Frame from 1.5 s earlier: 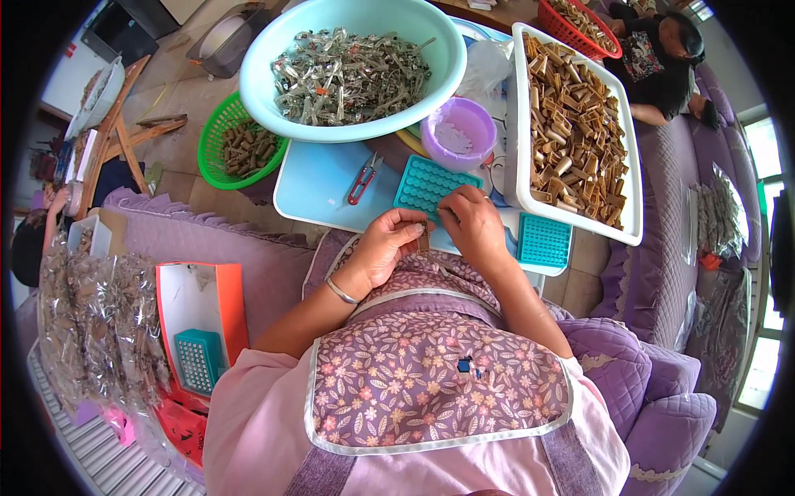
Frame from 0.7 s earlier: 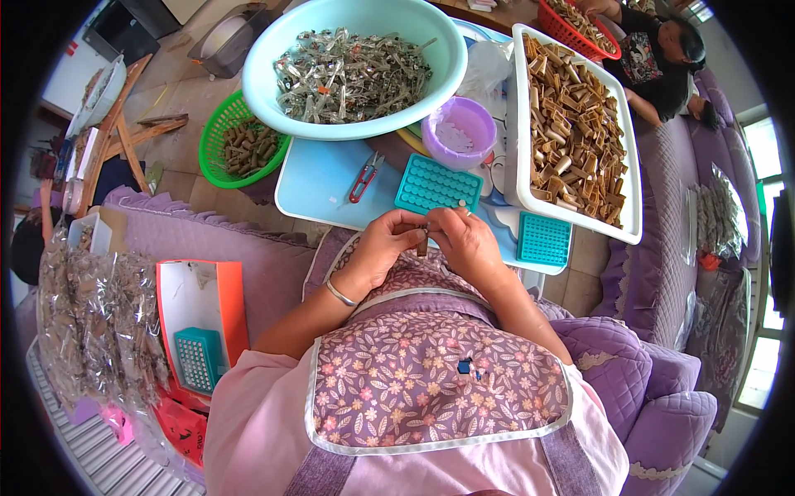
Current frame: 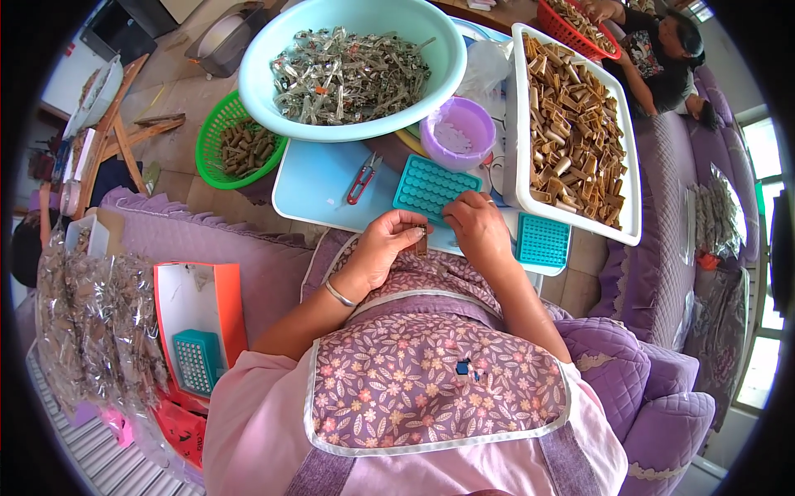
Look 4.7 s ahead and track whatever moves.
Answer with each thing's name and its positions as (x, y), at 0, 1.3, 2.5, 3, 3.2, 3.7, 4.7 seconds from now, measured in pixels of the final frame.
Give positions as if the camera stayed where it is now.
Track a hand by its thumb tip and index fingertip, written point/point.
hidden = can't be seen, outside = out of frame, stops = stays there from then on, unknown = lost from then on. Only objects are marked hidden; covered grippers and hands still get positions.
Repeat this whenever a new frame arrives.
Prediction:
brown plastic shell half: (421, 242) (414, 254) (441, 200) (448, 204) hidden hidden hidden
brown plastic shell cover: hidden hidden hidden (453, 184) (448, 187) (440, 191) (413, 191)
metal contact strip with LED: (425, 254) hidden (461, 218) (455, 217) hidden hidden hidden
left hand: (420, 230)/(423, 222) (416, 245)/(417, 234) (434, 184)/(438, 168) (440, 194)/(434, 169) (440, 194)/(431, 166) (449, 205)/(436, 170) (398, 186)/(406, 167)
right hand: (451, 221)/(450, 214) (431, 243)/(426, 231) (568, 138)/(570, 134) (468, 200)/(478, 186) (459, 204)/(470, 187) (452, 211)/(460, 195) (451, 180)/(452, 173)

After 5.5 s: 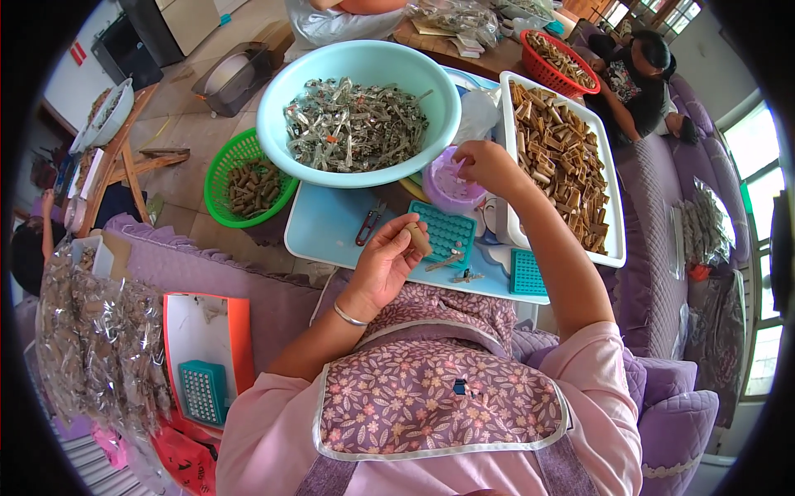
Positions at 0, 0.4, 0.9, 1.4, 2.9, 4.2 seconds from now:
brown plastic shell cover: (419, 239) (428, 242) (443, 252) (441, 246) (436, 259) (438, 267)
left hand: (404, 232)/(413, 217) (413, 232)/(422, 218) (438, 250)/(441, 222) (426, 238)/(436, 213) (425, 251)/(432, 216) (434, 259)/(435, 222)
right hand: (462, 174)/(457, 161) (462, 192)/(465, 184) (460, 218)/(465, 214) (510, 252)/(511, 246) (460, 244)/(459, 235) (454, 257)/(454, 248)

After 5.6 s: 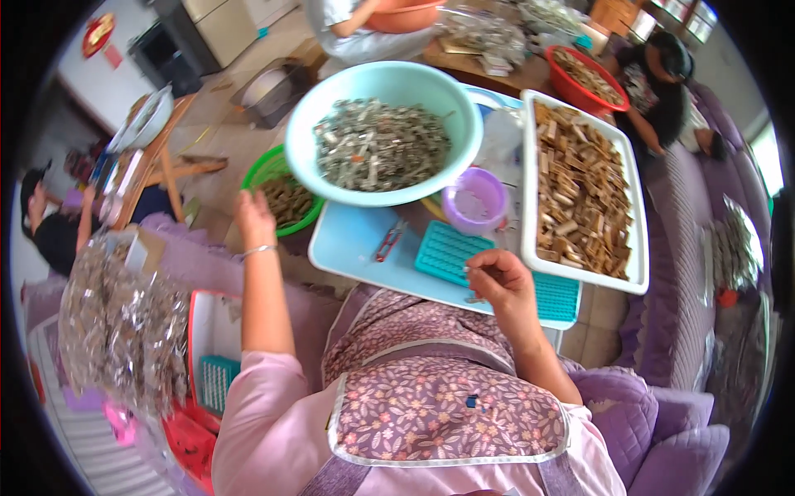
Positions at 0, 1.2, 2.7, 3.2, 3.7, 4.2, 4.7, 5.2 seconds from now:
brown plastic shell half: hidden hidden (407, 257) (405, 256) (433, 236) (442, 252) stops
metal contact strip with LED: hidden hidden hidden (421, 92) (463, 228) (455, 257) (448, 261) (445, 257)
left hand: (243, 192)/(244, 190) (450, 272)/(453, 262) (411, 257)/(408, 243) (408, 256)/(405, 244) (439, 243)/(436, 215) (446, 263)/(444, 240) (446, 265)/(451, 247) (444, 263)/(448, 246)
right hand: (472, 273)/(472, 266) (590, 204)/(591, 199) (437, 120)/(432, 117) (432, 98)/(432, 97) (468, 238)/(469, 238) (459, 270)/(463, 273) (450, 281)/(455, 276) (448, 279)/(452, 265)

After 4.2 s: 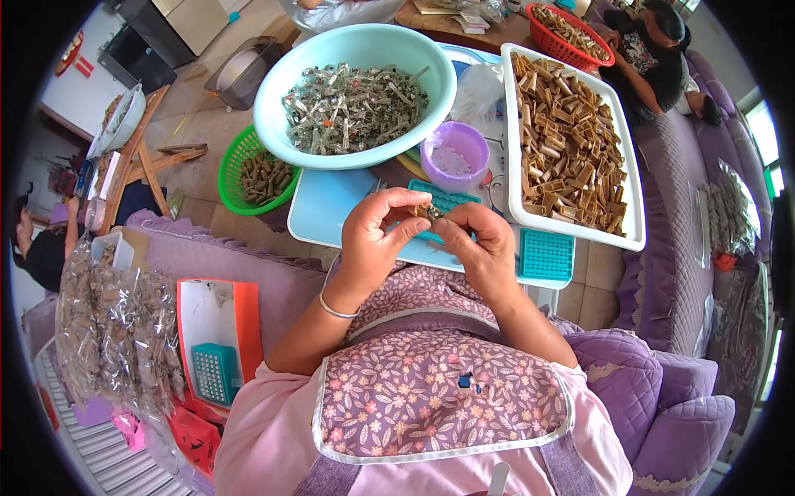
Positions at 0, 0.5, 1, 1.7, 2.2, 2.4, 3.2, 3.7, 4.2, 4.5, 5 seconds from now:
brown plastic shell half: (420, 211) (421, 216) (417, 215) (418, 220) (409, 227) (403, 232) (433, 255) stops
metal contact strip with LED: (434, 215) (427, 220) (424, 216) (423, 224) (415, 238) (413, 248) (438, 275) stops
left hand: (424, 222)/(420, 197) (426, 224)/(429, 205) (423, 223)/(427, 204) (410, 218)/(412, 198) (403, 225)/(405, 211) (394, 222)/(400, 209) (426, 244)/(430, 233) stops
right hand: (439, 228)/(445, 232) (432, 242)/(436, 236) (429, 240)/(431, 224) (439, 241)/(444, 227) (428, 249)/(423, 238) (467, 226)/(466, 219) (442, 243)/(444, 234) (441, 244)/(445, 238) (462, 233)/(460, 224) stops

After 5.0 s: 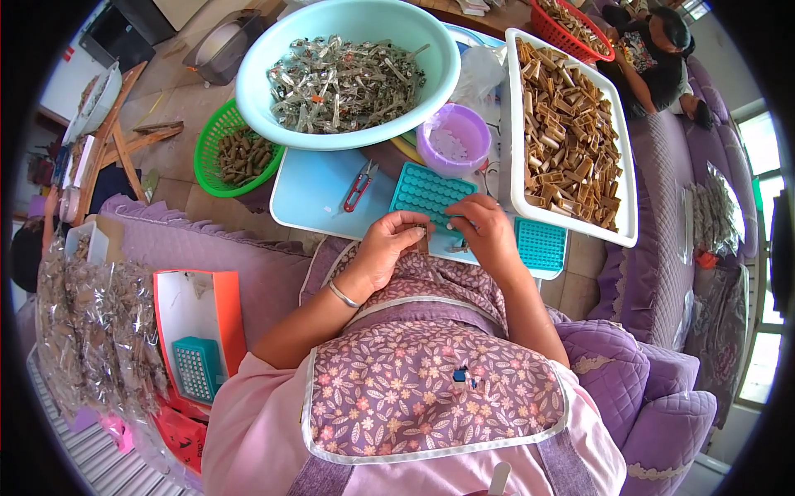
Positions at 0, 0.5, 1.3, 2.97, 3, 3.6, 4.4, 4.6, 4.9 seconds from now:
small translucent plastic tab: (499, 477) (499, 477) (499, 477) (499, 477) (499, 477) (499, 477) (499, 477) (499, 477) (517, 480)
brown plastic shell half: (424, 242) (428, 245) (422, 255) (427, 200) (426, 202) hidden hidden hidden hidden
metal contact strip with LED: (427, 260) (432, 265) hidden (441, 228) (440, 231) hidden hidden hidden hidden
brown plastic shell cover: hidden hidden hidden (434, 179) (434, 181) (419, 189) (438, 206) (421, 194) (418, 205)
left hand: (421, 230)/(426, 220) (425, 232)/(428, 222) (420, 240)/(422, 231) (420, 185)/(419, 171) (418, 185)/(417, 171) (424, 199)/(415, 172) (436, 217)/(432, 191) (404, 193)/(411, 170) (399, 194)/(410, 174)
right hand: (456, 222)/(453, 212) (445, 227)/(446, 218) (431, 244)/(434, 237) (446, 193)/(451, 182) (442, 199)/(447, 185) (429, 215)/(439, 199) (434, 225)/(443, 197) (460, 282)/(493, 219) outside

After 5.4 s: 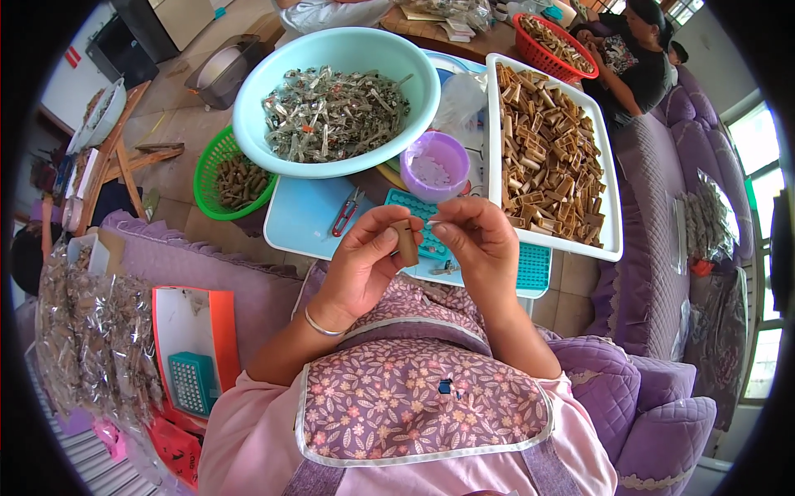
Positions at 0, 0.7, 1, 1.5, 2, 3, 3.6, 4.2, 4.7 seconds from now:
small translucent plastic tab: (431, 224) (417, 231) (417, 234) hidden hidden hidden hidden hidden hidden
brown plastic shell half: hidden hidden hidden hidden hidden hidden (428, 201) (377, 233) (389, 228)
left hand: (387, 230)/(399, 211) (393, 231)/(402, 213) (398, 238)/(404, 217) (396, 240)/(406, 226) (395, 236)/(401, 223) (250, 190)/(240, 181) (417, 230)/(407, 193) (382, 231)/(382, 215) (385, 222)/(384, 207)
right hand: (441, 225)/(447, 211) (430, 237)/(427, 218) (428, 239)/(423, 222) (427, 244)/(426, 235) (419, 239)/(419, 232) (554, 148)/(552, 143) (440, 206)/(451, 198) (348, 91)/(336, 87) (404, 74)/(395, 64)

